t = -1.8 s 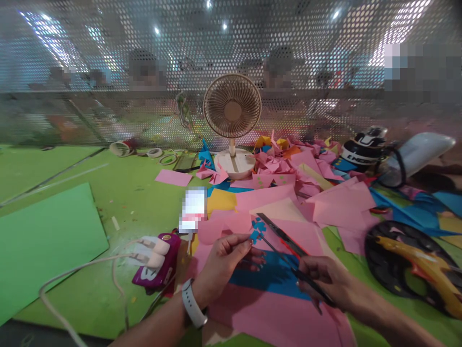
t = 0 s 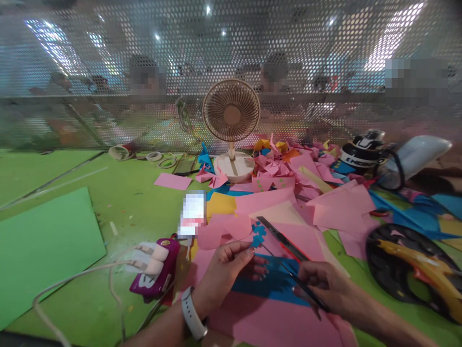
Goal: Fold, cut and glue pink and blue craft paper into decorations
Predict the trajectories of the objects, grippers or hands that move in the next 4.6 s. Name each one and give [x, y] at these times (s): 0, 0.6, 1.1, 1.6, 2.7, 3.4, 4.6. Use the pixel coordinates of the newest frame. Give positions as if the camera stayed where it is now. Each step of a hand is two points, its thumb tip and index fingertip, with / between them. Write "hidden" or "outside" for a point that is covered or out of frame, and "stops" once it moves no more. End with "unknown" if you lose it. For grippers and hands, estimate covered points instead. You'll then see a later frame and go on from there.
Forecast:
right hand: [289, 293]/[306, 292] [291, 291]/[306, 292] [290, 302]/[307, 299] [289, 302]/[306, 299] [290, 295]/[305, 295] [291, 293]/[307, 295] [290, 305]/[305, 301]

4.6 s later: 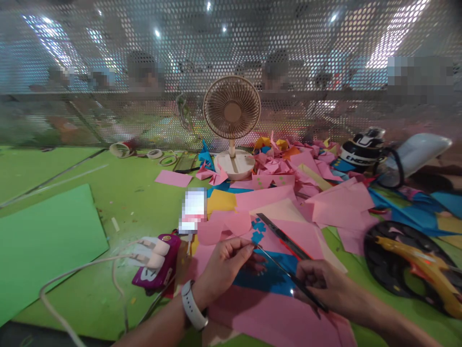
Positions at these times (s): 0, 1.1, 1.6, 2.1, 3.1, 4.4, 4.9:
black-handled scissors: [290, 276] [306, 240] [301, 226] [297, 225] stops
pink paper glasses cutout: [224, 227] [224, 227] [224, 227] [228, 227] [262, 263] [269, 279] [267, 272]
left hand: [258, 247]/[260, 253] [275, 297]/[274, 311] [278, 342]/[282, 342] [224, 231]/[228, 225] [254, 280]/[257, 264] [242, 306]/[243, 273] [244, 299]/[244, 275]
right hand: [288, 298]/[302, 294] [305, 251]/[307, 254] [306, 236]/[305, 237] [307, 232]/[307, 234] [297, 282]/[296, 281] unknown

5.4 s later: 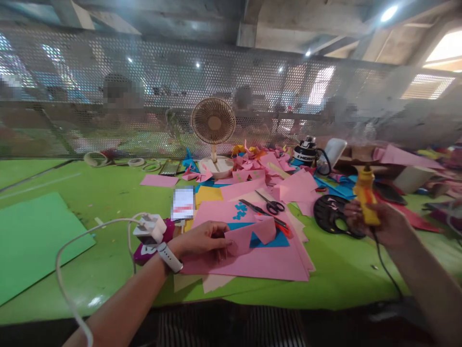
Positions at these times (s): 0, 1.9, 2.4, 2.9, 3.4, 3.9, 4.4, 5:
yellow hot glue gun: [366, 196] [266, 239] hidden hidden [261, 239] stops
right hand: [362, 206]/[360, 205] [261, 254]/[262, 254] unknown

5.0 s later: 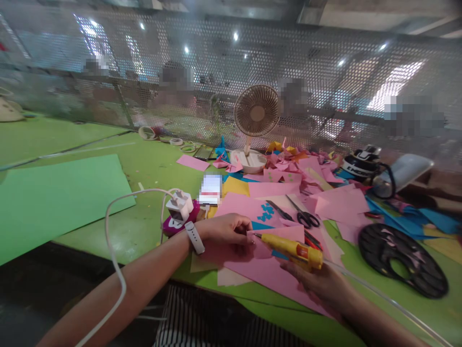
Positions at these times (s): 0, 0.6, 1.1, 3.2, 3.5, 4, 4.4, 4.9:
yellow hot glue gun: [294, 250] [294, 250] [294, 251] [392, 239] stops
metal tweezers: hidden hidden hidden hidden hidden hidden [324, 175] [315, 204]
right hand: [280, 260]/[281, 258] [280, 260]/[279, 257] [280, 259]/[280, 259] [390, 227]/[403, 241] [349, 207]/[345, 206] [303, 182]/[304, 176] [325, 170]/[326, 171] [312, 190]/[313, 187]

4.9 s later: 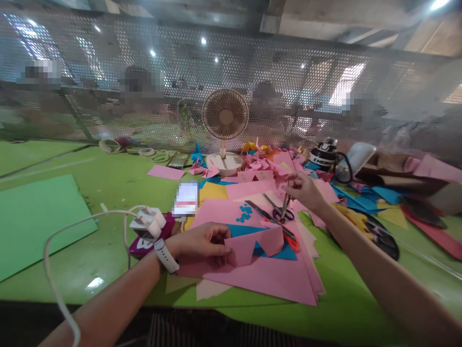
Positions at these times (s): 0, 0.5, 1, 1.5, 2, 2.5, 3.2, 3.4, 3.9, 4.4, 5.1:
metal tweezers: [287, 200] [275, 205] [265, 209] [275, 210] [275, 203] [273, 203] [273, 204] [273, 204] [271, 204] [273, 202] [275, 203]
right hand: [282, 188]/[283, 184] [274, 199]/[274, 209] [276, 209]/[275, 210] [268, 210]/[268, 213] [269, 200]/[268, 203] [268, 200]/[267, 204] [265, 204]/[264, 205] [265, 205]/[265, 204] [264, 203]/[265, 202] [267, 202]/[267, 200] [268, 201]/[267, 201]

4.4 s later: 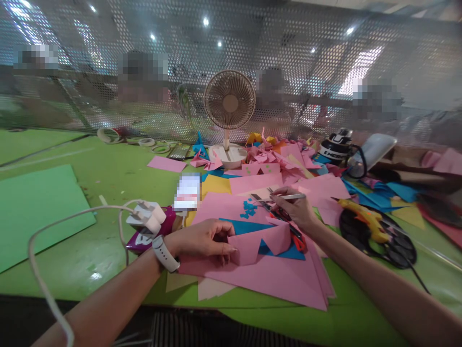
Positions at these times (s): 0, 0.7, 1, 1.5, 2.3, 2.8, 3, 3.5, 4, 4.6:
metal tweezers: [281, 198] [283, 199] [281, 201] [278, 205] [279, 199] [277, 197] [277, 198] [276, 197] [291, 204] [275, 224]
tiny blue paper dot: hidden hidden hidden hidden hidden hidden hidden hidden [255, 219] [238, 242]
right hand: [274, 197]/[274, 195] [275, 197]/[274, 196] [273, 200]/[271, 199] [270, 206]/[264, 203] [271, 199]/[268, 201] [269, 195]/[267, 200] [269, 194]/[267, 199] [268, 194]/[267, 198] [282, 201]/[278, 196] [269, 219]/[266, 215]

